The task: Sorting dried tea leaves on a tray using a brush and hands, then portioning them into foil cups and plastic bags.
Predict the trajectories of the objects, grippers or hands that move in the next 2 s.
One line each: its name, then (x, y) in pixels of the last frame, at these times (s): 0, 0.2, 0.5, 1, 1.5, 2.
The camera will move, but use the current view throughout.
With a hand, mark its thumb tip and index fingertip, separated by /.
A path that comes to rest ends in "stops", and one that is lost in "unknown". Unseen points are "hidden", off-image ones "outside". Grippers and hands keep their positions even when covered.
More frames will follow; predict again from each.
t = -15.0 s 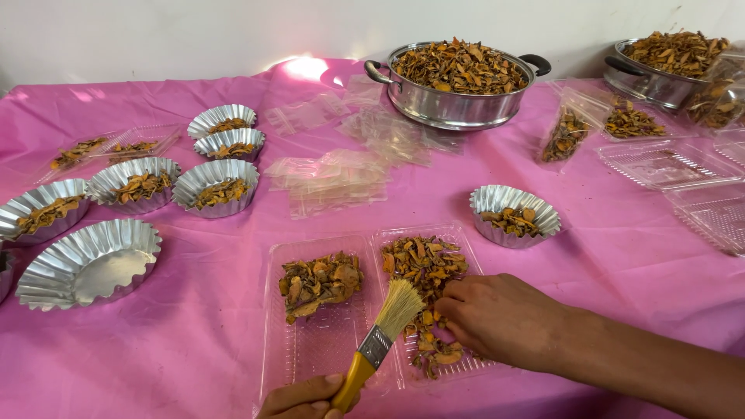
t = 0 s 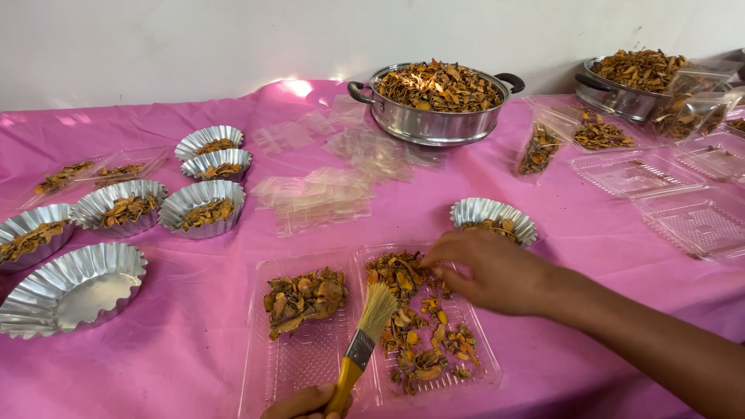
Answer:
yellow-handled paintbrush: hidden (364, 342) (377, 350) (372, 345) (369, 344) (375, 345)
right hand: (439, 268)/(424, 265) (420, 293)/(392, 268) (407, 306)/(388, 270) (431, 333)/(391, 293) (451, 323)/(424, 306) (451, 323)/(422, 308)

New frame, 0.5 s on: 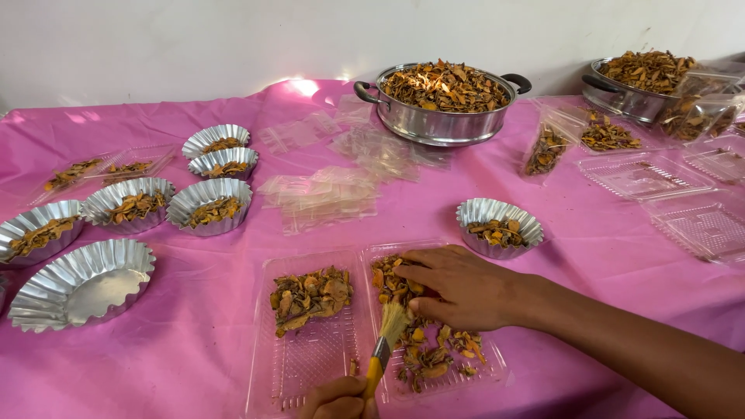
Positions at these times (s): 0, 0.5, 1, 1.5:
left hand: (373, 395)/(363, 392) (365, 384)/(362, 396) (362, 394)/(358, 391) (373, 399)/(358, 377)
right hand: (411, 307)/(391, 271) (434, 334)/(395, 294) (455, 324)/(428, 307) (454, 324)/(426, 309)

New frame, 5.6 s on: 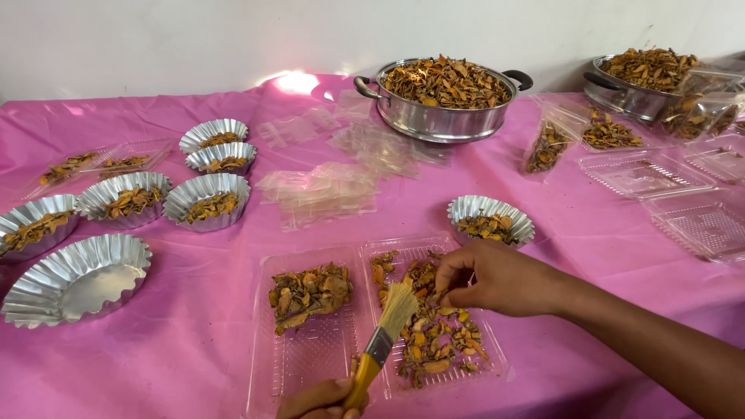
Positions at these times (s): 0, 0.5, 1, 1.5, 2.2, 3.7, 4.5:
yellow-handled paintbrush: (378, 346) (409, 355) (399, 364) (353, 343) (356, 347) (404, 365) (346, 347)
dried leaf piece: (443, 301) (452, 300) (450, 313) (495, 226) hidden hidden hidden
left hand: (348, 379)/(362, 403) (384, 399)/(387, 414) (370, 405)/(355, 417) (322, 398)/(313, 385) (326, 410)/(312, 381) outside/(378, 400) (312, 404)/(311, 398)
right hand: (442, 303)/(446, 305) (447, 299)/(441, 292) (461, 311)/(453, 309) (500, 222)/(493, 221) (459, 303)/(465, 312) (442, 303)/(437, 308) (455, 247)/(457, 254)

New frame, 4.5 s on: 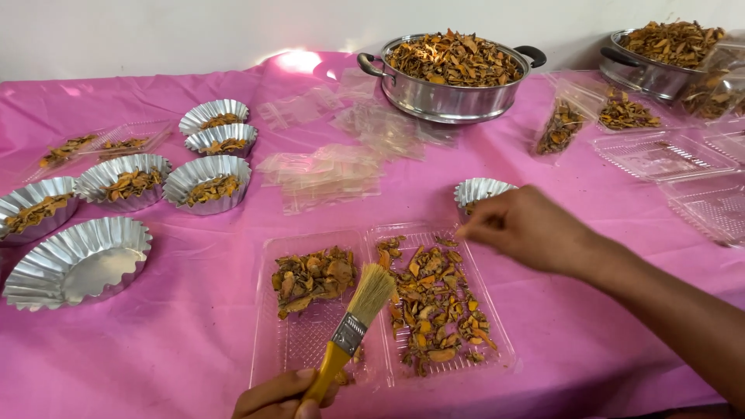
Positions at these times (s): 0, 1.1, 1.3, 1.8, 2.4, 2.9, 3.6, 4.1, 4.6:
yellow-handled paintbrush: (348, 334) (361, 328) (358, 327) (359, 327) (375, 335) (370, 334) (360, 310) (405, 309) (428, 308)
dried leaf piece: hidden hidden hidden hidden (411, 274) (495, 203) hidden hidden hidden
left hand: (314, 391)/(313, 384) (344, 391)/(325, 365) (339, 387)/(328, 371) (335, 388)/(339, 389) (356, 398)/(342, 376) (343, 385)/(326, 397) (367, 351)/(372, 334) (420, 358)/(407, 318) (342, 298)/(345, 284)
right hand: (462, 232)/(463, 239) (434, 271)/(440, 286) (432, 259)/(433, 264) (412, 269)/(414, 276) (418, 277)/(406, 270) (498, 205)/(497, 197) (572, 181)/(616, 212) (594, 188)/(589, 189) (568, 164)/(566, 175)

